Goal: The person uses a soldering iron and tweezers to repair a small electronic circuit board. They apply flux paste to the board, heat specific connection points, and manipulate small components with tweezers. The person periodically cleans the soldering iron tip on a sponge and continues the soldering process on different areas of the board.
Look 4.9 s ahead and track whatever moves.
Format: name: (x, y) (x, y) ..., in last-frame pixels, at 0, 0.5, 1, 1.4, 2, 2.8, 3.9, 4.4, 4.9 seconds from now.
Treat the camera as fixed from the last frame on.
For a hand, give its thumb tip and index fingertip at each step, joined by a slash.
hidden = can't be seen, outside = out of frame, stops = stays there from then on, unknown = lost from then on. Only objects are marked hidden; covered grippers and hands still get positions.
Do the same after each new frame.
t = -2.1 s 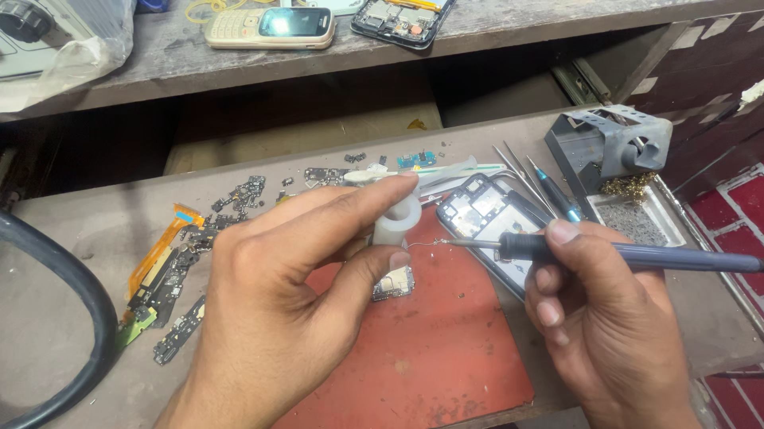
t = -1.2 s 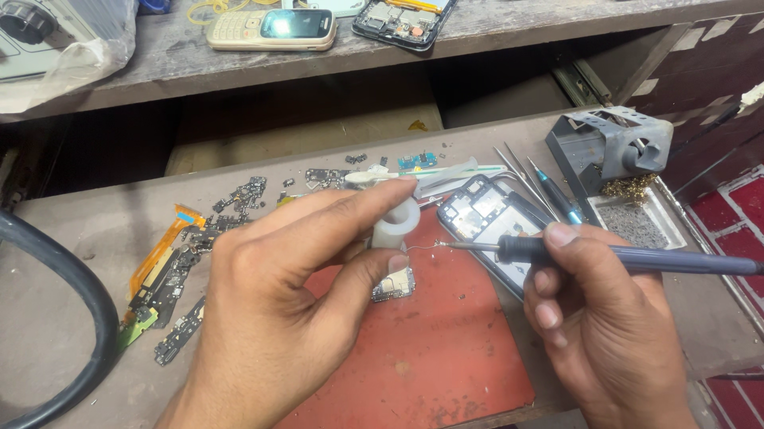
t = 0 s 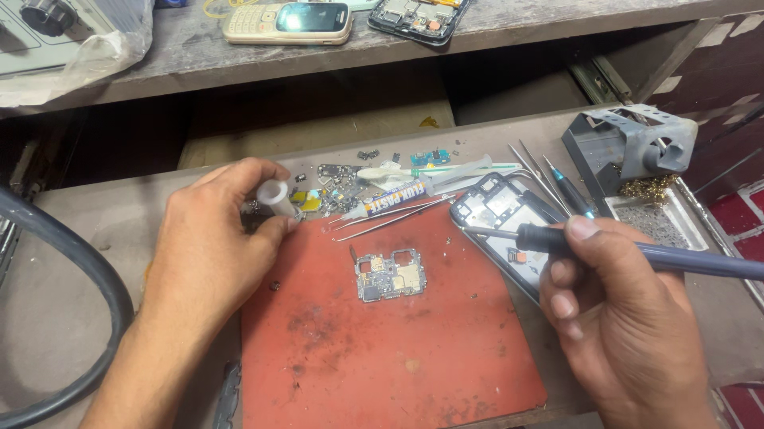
blue soldering iron: (621, 253) (634, 253) (627, 250) (620, 248) (619, 247) (593, 298) (544, 333) (540, 335) (542, 324)
metal tweezers: (392, 218) (416, 207) (413, 198) hidden hidden (361, 240) (353, 255) stops
small phone circuit board: (389, 275) (389, 275) (389, 275) (389, 275) (421, 277) (411, 269) (406, 269) stops
left hand: (285, 220)/(281, 177) (398, 225)/(407, 204) (387, 203)/(396, 180) (369, 230)/(377, 215) (387, 296)/(425, 259) (380, 258)/(384, 237) (371, 267)/(363, 259) stops
right hand: (588, 231)/(578, 239) (606, 232)/(594, 238) (611, 234)/(594, 238) (611, 229)/(588, 240) (607, 230)/(585, 237) (531, 269)/(523, 251) (466, 308)/(474, 280) (462, 311)/(469, 282) (463, 307)/(467, 281)

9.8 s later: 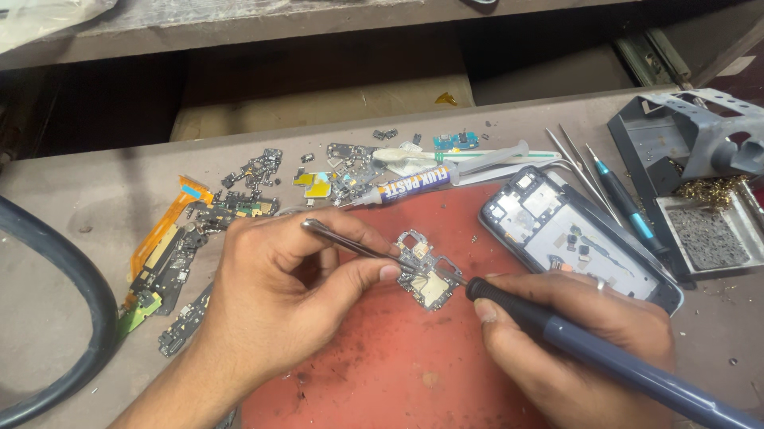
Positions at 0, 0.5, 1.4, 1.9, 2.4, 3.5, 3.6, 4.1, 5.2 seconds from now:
blue soldering iron: (583, 347) (583, 349) (585, 348) (598, 348) (599, 353) (595, 363) (595, 363) (594, 364) (600, 359)
right hand: (488, 311)/(497, 285) (488, 314)/(497, 288) (490, 314)/(499, 287) (503, 312)/(509, 287) (506, 322)/(513, 302) (501, 324)/(507, 300) (501, 322)/(506, 297) (503, 327)/(505, 301) (505, 321)/(510, 298)

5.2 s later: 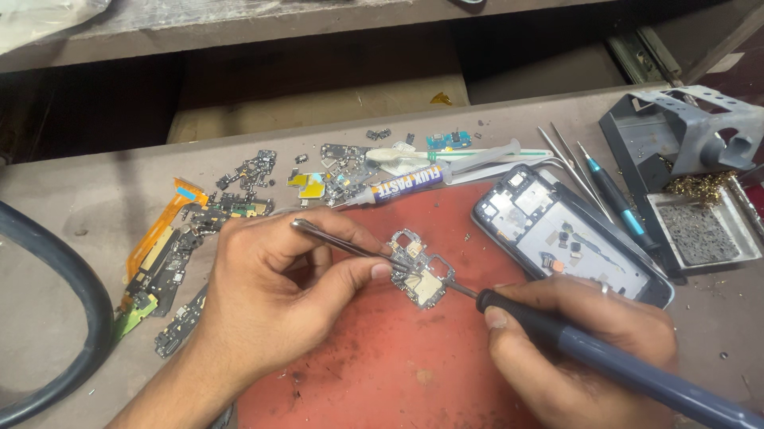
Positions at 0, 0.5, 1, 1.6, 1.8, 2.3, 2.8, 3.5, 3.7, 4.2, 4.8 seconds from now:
blue soldering iron: (593, 354) (595, 353) (593, 355) (590, 353) (591, 354) (594, 351) (591, 354) (597, 354) (599, 351) (629, 342) (605, 277)
metal tweezers: (352, 247) (352, 247) (351, 246) (352, 246) (351, 246) (351, 246) (352, 246) (352, 248) (354, 246) (335, 238) (366, 290)
small phone circuit board: (420, 269) (420, 269) (419, 269) (420, 269) (419, 268) (418, 269) (419, 269) (419, 270) (418, 271) (398, 282) (398, 282)
left hand: (377, 262)/(373, 258) (376, 261)/(373, 257) (377, 262)/(373, 258) (376, 260)/(372, 256) (376, 261)/(373, 257) (376, 260)/(372, 257) (377, 262)/(373, 258) (377, 263)/(373, 259) (378, 259)/(376, 251) (364, 260)/(350, 210) (356, 230)/(336, 217)
right hand: (499, 318)/(505, 295) (501, 317)/(507, 297) (498, 317)/(504, 297) (498, 317)/(502, 297) (496, 314)/(502, 294) (500, 313)/(506, 296) (497, 316)/(503, 296) (505, 318)/(507, 300) (505, 318)/(506, 296) (515, 295)/(511, 269) (459, 237)/(461, 220)

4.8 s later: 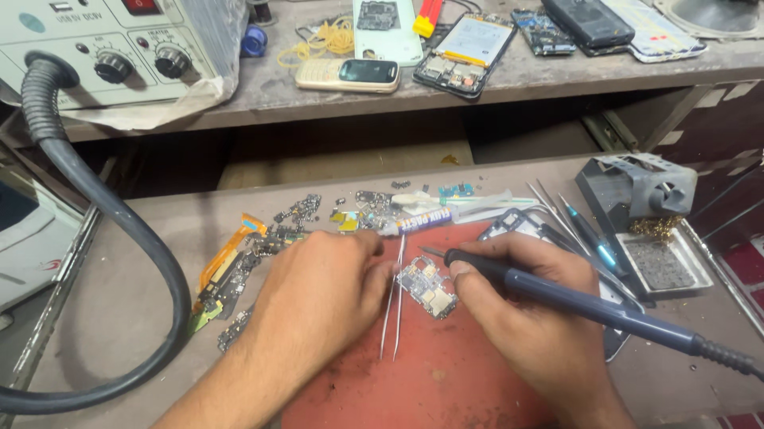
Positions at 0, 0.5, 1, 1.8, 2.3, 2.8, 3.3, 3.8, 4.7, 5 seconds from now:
blue soldering iron: (561, 298) (559, 283) (574, 283) (577, 285) (570, 311) (537, 322) (544, 321) (542, 327) (563, 328) (571, 318)
dark jumper wire spool: (259, 12) (259, 12) (314, 56) (375, 106) (409, 255) (412, 265) (428, 280) (414, 279) (397, 270) (396, 268)
left hand: (386, 266)/(372, 257) (382, 190)/(379, 191) (318, 73)/(319, 65) (361, 123)/(366, 97) (410, 302)/(425, 247) (419, 319)/(423, 270) (438, 351)/(423, 247) (425, 324)/(427, 274) (401, 315)/(420, 269) (403, 314)/(423, 273)
right hand: (460, 270)/(461, 260) (462, 254)/(463, 245) (474, 251)/(474, 243) (506, 260)/(506, 241) (509, 278)/(508, 247) (469, 306)/(474, 260) (470, 299)/(477, 260) (468, 306)/(475, 263) (489, 312)/(498, 278) (493, 300)/(506, 263)

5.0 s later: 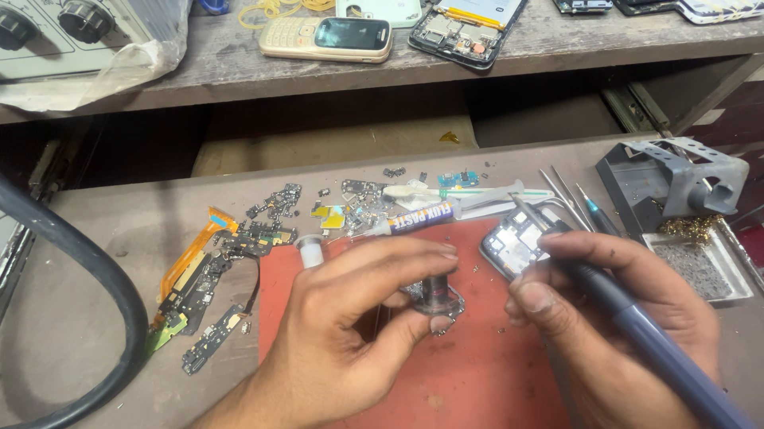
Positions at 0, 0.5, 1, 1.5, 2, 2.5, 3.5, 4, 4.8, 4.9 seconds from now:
blue soldering iron: (633, 319) (603, 333) (641, 333) (608, 330) (568, 345) (564, 344) (655, 331) (640, 366) (746, 351) outside
dark jumper wire spool: (436, 293) (430, 291) (418, 300) hidden hidden hidden hidden hidden hidden hidden
left hand: (419, 313)/(448, 264) (415, 315)/(449, 257) (429, 321)/(453, 267) (415, 343)/(447, 281) (433, 311)/(445, 299) (432, 316)/(441, 305) (436, 305)/(436, 292) (422, 309)/(446, 298) (434, 303)/(458, 289) (466, 292)/(494, 279)
right hand: (528, 291)/(547, 246) (503, 300)/(517, 260) (533, 279)/(558, 247) (515, 284)/(532, 248) (482, 306)/(496, 263) (469, 313)/(485, 256) (618, 299)/(564, 285) (565, 331)/(552, 308) (690, 332)/(705, 304) (750, 313)/(759, 271)

